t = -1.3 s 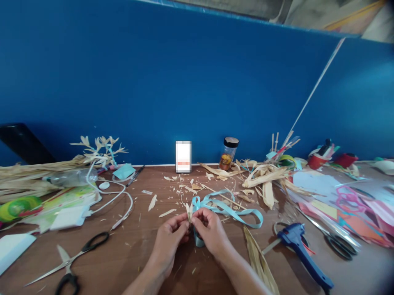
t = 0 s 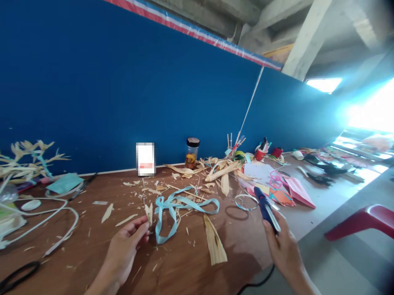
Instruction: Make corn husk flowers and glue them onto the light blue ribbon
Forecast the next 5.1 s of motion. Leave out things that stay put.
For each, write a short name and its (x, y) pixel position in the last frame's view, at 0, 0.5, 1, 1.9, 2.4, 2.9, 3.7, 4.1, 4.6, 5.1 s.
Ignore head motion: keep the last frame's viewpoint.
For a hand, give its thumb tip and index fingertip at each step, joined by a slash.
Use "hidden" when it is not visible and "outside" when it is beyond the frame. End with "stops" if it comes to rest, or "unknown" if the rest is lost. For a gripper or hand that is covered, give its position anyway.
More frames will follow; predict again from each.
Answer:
blue hot glue gun: (266, 209) (237, 202) (180, 221) (178, 221) (179, 221) (179, 222) (178, 224) (179, 224) (178, 227) (179, 223)
right hand: (265, 223)/(266, 208) (248, 218)/(241, 216) (191, 240)/(190, 227) (186, 239)/(186, 226) (186, 239)/(186, 224) unknown

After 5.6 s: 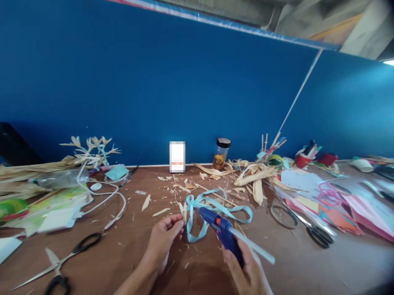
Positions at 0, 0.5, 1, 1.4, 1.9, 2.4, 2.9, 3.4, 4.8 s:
blue hot glue gun: (222, 228) (286, 220) (284, 226) stops
left hand: (185, 221)/(184, 219) (186, 221)/(182, 217) (185, 221)/(184, 219) (187, 222)/(187, 221) (190, 226)/(189, 224) (191, 226)/(189, 226) (190, 226)/(189, 228) (185, 221)/(183, 224) (186, 221)/(185, 224)
right hand: (229, 251)/(227, 231) (294, 240)/(293, 225) (246, 238)/(242, 224) (192, 213)/(188, 214) (190, 216)/(190, 222) (191, 216)/(191, 223) (190, 217)/(191, 225) (186, 221)/(183, 220) (187, 223)/(188, 221)

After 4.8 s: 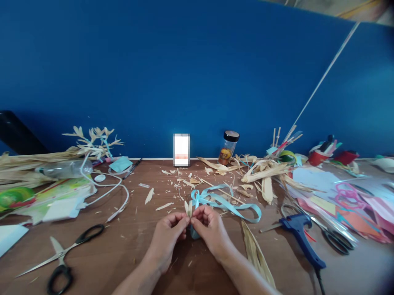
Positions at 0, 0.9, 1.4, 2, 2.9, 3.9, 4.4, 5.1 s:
small corn husk flower: (188, 210) (188, 211) (189, 210) (190, 210) (188, 211) (182, 208) (183, 209) (177, 204)
left hand: (191, 218)/(190, 220) (191, 219)/(190, 222) (191, 218)/(194, 216) (191, 219)/(193, 221) (191, 219)/(191, 221) (187, 216)/(187, 217) (188, 217)/(186, 218) (183, 211)/(183, 213)
right hand: (192, 220)/(193, 218) (193, 220)/(196, 214) (194, 219)/(195, 214) (192, 219)/(192, 217) (190, 221)/(192, 213) (206, 210)/(204, 209) (208, 208)/(208, 206) (225, 201)/(222, 199)

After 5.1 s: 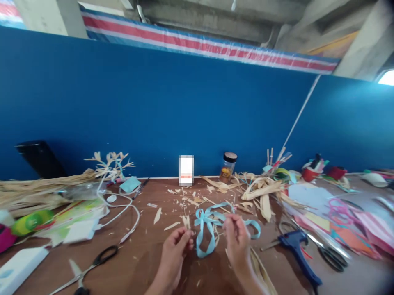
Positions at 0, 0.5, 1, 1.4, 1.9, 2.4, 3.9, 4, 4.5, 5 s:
small corn husk flower: (187, 223) (188, 222) (188, 235) (184, 237) (197, 246) (197, 248) (198, 248) (198, 247) (197, 245) (197, 243)
left hand: (192, 230)/(191, 232) (194, 230)/(191, 234) (194, 244)/(190, 249) (189, 244)/(187, 253) (200, 253)/(198, 261) (200, 257)/(201, 267) (200, 254)/(201, 265) (200, 253)/(202, 264) (200, 252)/(202, 261) (201, 251)/(201, 259)

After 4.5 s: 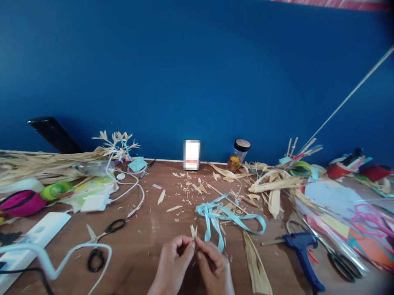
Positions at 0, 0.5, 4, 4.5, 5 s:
small corn husk flower: (194, 234) (194, 232) hidden hidden (192, 221)
husk flower sprig with blue stems: (259, 169) (259, 169) (257, 167) (271, 153) (237, 183)
right hand: (198, 252)/(194, 241) (199, 242)/(200, 250) (251, 169)/(254, 167) (269, 156)/(267, 157) (247, 187)/(247, 187)

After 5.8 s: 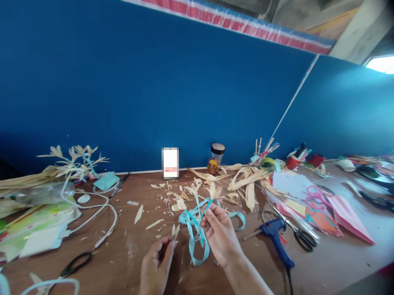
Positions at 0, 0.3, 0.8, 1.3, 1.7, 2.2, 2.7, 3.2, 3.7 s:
right hand: (207, 210)/(208, 211) (207, 211)/(208, 212) (207, 211)/(208, 212) (206, 212)/(206, 210) (206, 212)/(207, 209) (206, 211)/(207, 208) (206, 212)/(206, 207) (206, 211)/(206, 206) (208, 211)/(206, 203)

